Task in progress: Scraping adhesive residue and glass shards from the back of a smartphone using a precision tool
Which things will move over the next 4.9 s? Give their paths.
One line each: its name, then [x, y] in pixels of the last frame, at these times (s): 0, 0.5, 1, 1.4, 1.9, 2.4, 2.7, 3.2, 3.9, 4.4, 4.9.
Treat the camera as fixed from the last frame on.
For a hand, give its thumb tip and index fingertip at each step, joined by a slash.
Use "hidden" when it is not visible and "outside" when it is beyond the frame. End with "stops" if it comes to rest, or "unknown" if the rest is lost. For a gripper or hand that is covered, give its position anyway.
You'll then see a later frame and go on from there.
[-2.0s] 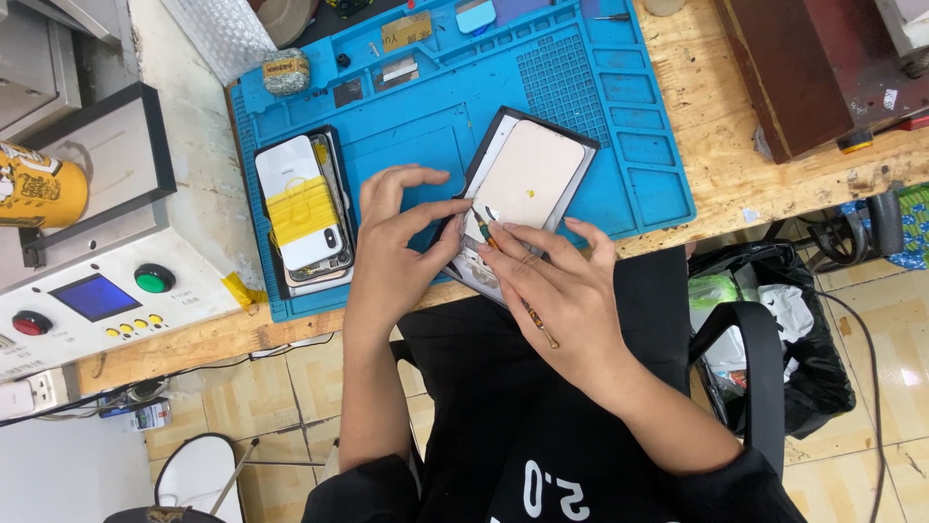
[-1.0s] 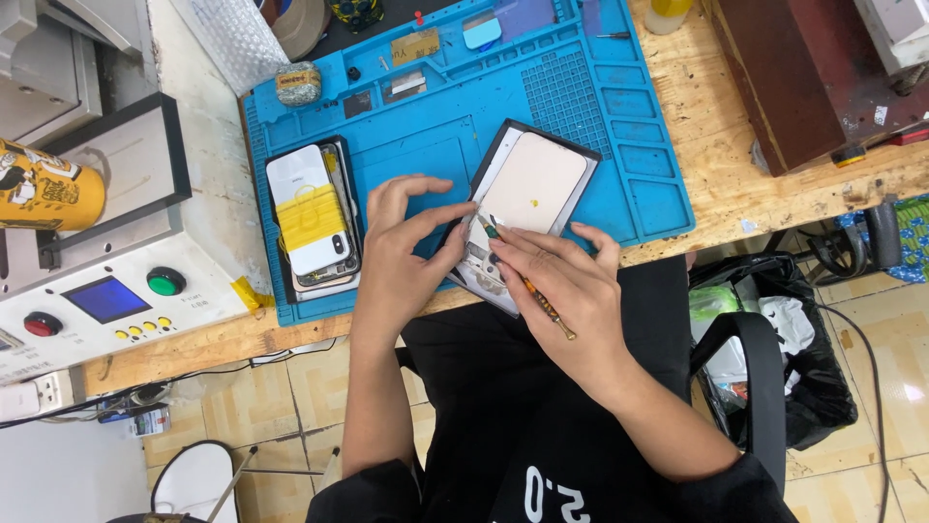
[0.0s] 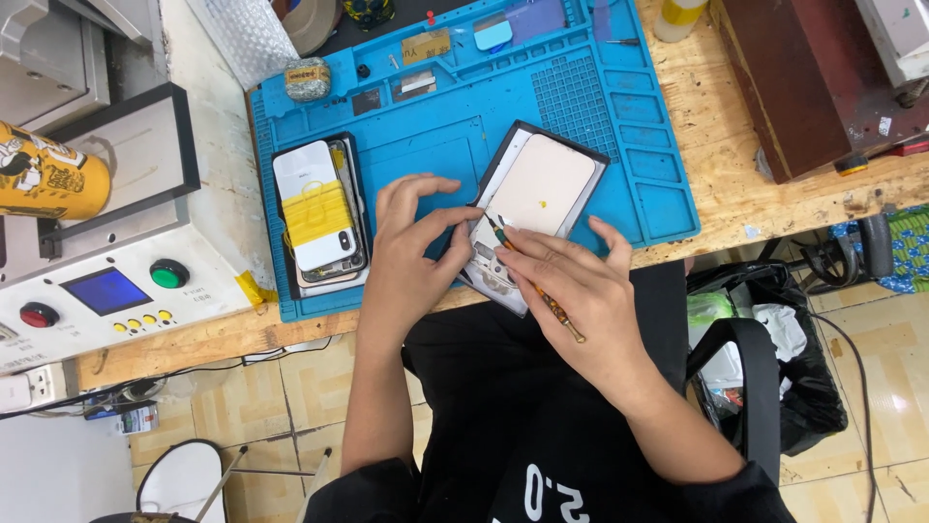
orange and green precision knife: [539, 288] [564, 298] [577, 304] [574, 303] [582, 302] [592, 306] [590, 304] [586, 304] [602, 310] [627, 271] [607, 256]
pale gold smartphone with broken back: [533, 205] [537, 221] [544, 224] [543, 225] [549, 227] [546, 228] [546, 224] [547, 223] [546, 222] [544, 227] [539, 230]
left hand: [463, 224]/[482, 216] [470, 226]/[475, 222] [473, 247]/[463, 250] [470, 257]/[460, 261] [471, 252]/[460, 262] [466, 257]/[463, 261] [475, 256]/[464, 262] [472, 261]/[477, 246] [474, 253]/[467, 256] stops
right hand: [514, 271]/[499, 259] [531, 285]/[520, 270] [542, 289]/[532, 280] [543, 290]/[533, 281] [547, 286]/[537, 278] [554, 286]/[544, 277] [553, 285]/[543, 276] [549, 286]/[539, 276] [564, 293]/[551, 281] [598, 247]/[587, 225] [571, 241]/[550, 225]

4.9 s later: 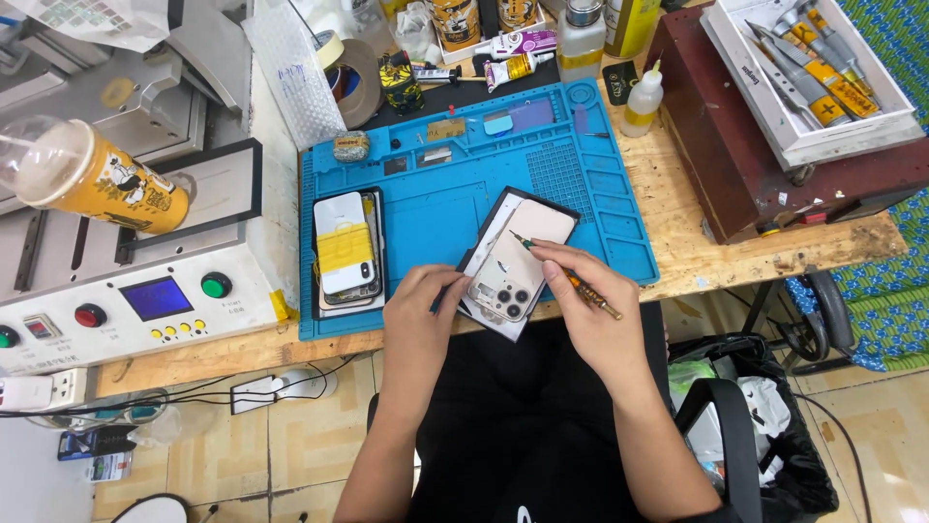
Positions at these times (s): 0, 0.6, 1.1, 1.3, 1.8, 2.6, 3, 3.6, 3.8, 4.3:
orange and green precision knife: [570, 279] [555, 273] [529, 319] [529, 315] [526, 312] [524, 314] [526, 320] [527, 319] [527, 322] [523, 316]
pale gold smartphone with broken back: [521, 260] [515, 257] [508, 247] stops
left hand: [468, 280]/[463, 281] [484, 288]/[474, 288] [475, 281]/[468, 283] [472, 278]/[471, 269] [484, 276]/[480, 259] stops
right hand: [544, 267]/[529, 253] [528, 261]/[515, 251] [508, 305]/[501, 293] [506, 300]/[497, 290] stops

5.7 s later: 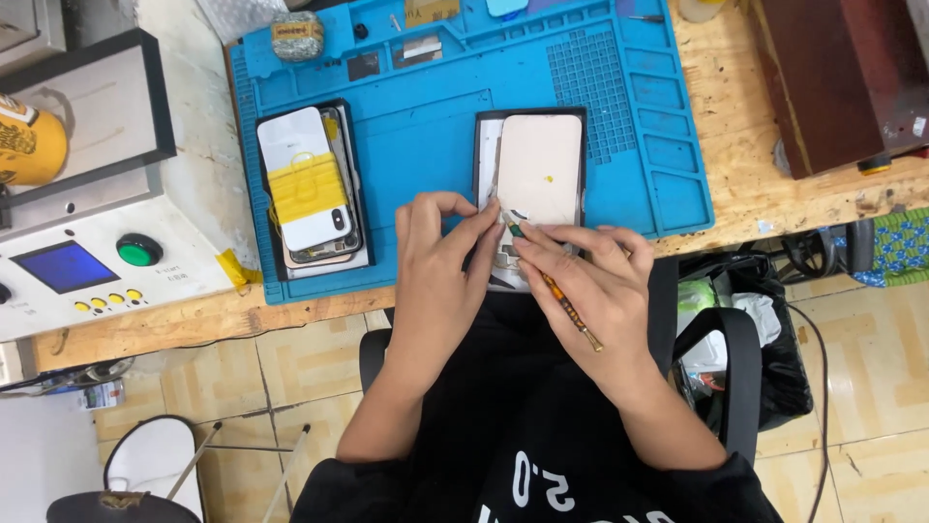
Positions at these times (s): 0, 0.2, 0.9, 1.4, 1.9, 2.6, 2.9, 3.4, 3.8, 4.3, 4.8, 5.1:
orange and green precision knife: [553, 288] [554, 284] [556, 283] [562, 291] [559, 286] [553, 287] [559, 286] [563, 295] [562, 300] [555, 307] [561, 304] [576, 320]
pale gold smartphone with broken back: [539, 192] [539, 187] [545, 186] [544, 185] [543, 185] [540, 185] [541, 186] [554, 195] [554, 201] stops
left hand: [497, 226]/[499, 206] [497, 223]/[499, 203] [501, 224]/[509, 202] [499, 223]/[499, 199] [499, 227]/[503, 205] [498, 228]/[500, 200] [498, 231]/[502, 205] [505, 239]/[512, 215] [507, 243]/[512, 221] [505, 243]/[509, 220] [499, 240]/[505, 220] [495, 250]/[497, 243]
right hand: [528, 256]/[519, 248] [529, 253]/[522, 245] [531, 254]/[519, 248] [535, 261]/[526, 256] [530, 255]/[521, 249] [526, 255]/[519, 247] [530, 255]/[522, 249] [537, 266]/[531, 254] [539, 276]/[530, 267] [536, 277]/[522, 268] [535, 281]/[518, 273] [540, 295]/[531, 289]

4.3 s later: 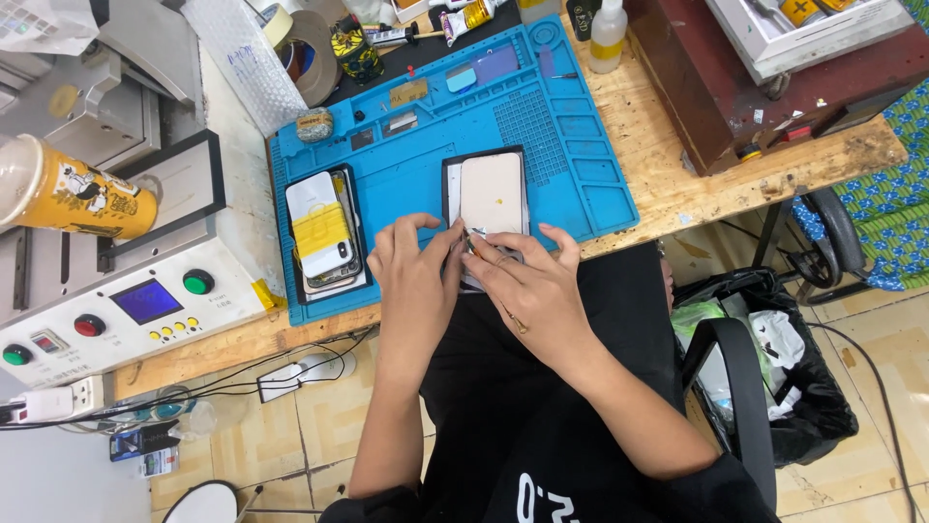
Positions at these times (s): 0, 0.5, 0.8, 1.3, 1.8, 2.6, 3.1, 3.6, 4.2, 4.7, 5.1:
orange and green precision knife: [496, 291] [498, 285] [508, 295] [534, 297] [551, 297] [532, 306] [538, 303] [545, 295] [544, 249] [526, 266] [521, 254]
pale gold smartphone with broken back: [493, 214] [490, 214] [489, 216] [487, 215] [486, 214] [485, 216] [485, 220] [492, 221] [482, 216] [478, 201] [476, 188]
shallow black box tray with white lining: [486, 219] [486, 219] [486, 219] [486, 219] [486, 219] [486, 219] [486, 219] [493, 218] [482, 211] [480, 207] [480, 199]
left hand: [459, 248]/[461, 231] [453, 246]/[457, 231] [451, 254]/[451, 248] [452, 244]/[444, 250] [458, 242]/[444, 255] [457, 240]/[446, 257] [456, 258]/[450, 271] [484, 289]/[477, 294] [474, 273]/[469, 286] [438, 171]/[439, 155] [443, 192]/[464, 182]
right hand: [478, 268]/[467, 262] [476, 269]/[461, 264] [478, 279]/[468, 272] [501, 279]/[493, 272] [516, 279]/[508, 270] [501, 290]/[492, 280] [503, 289]/[494, 278] [514, 274]/[505, 259] [510, 238]/[506, 222] [504, 254]/[500, 235] [501, 251]/[493, 233]

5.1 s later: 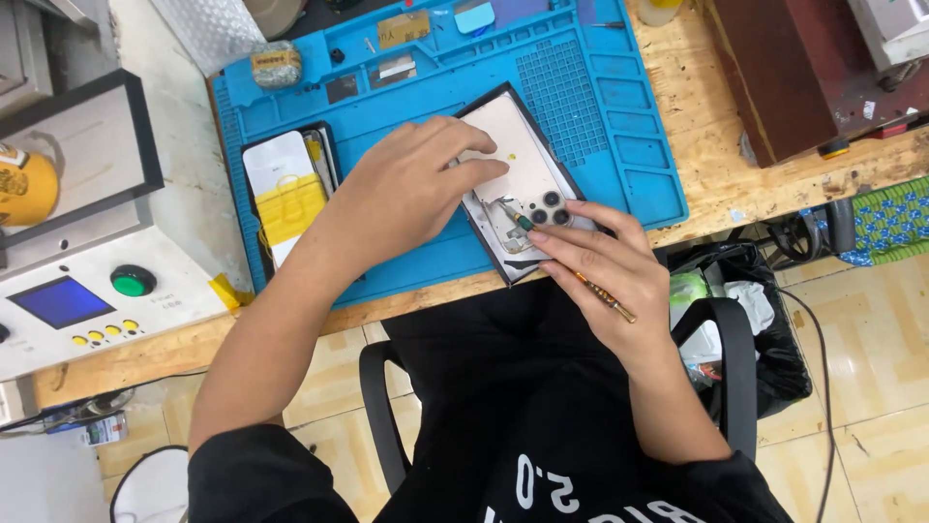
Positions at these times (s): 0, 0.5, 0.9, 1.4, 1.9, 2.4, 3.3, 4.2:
left hand: [462, 175]/[494, 164] [472, 193]/[489, 180] [476, 193]/[488, 178] [469, 193]/[487, 183] [486, 203]/[496, 191] [491, 202]/[498, 193] [489, 206]/[501, 191] [492, 207]/[505, 191]

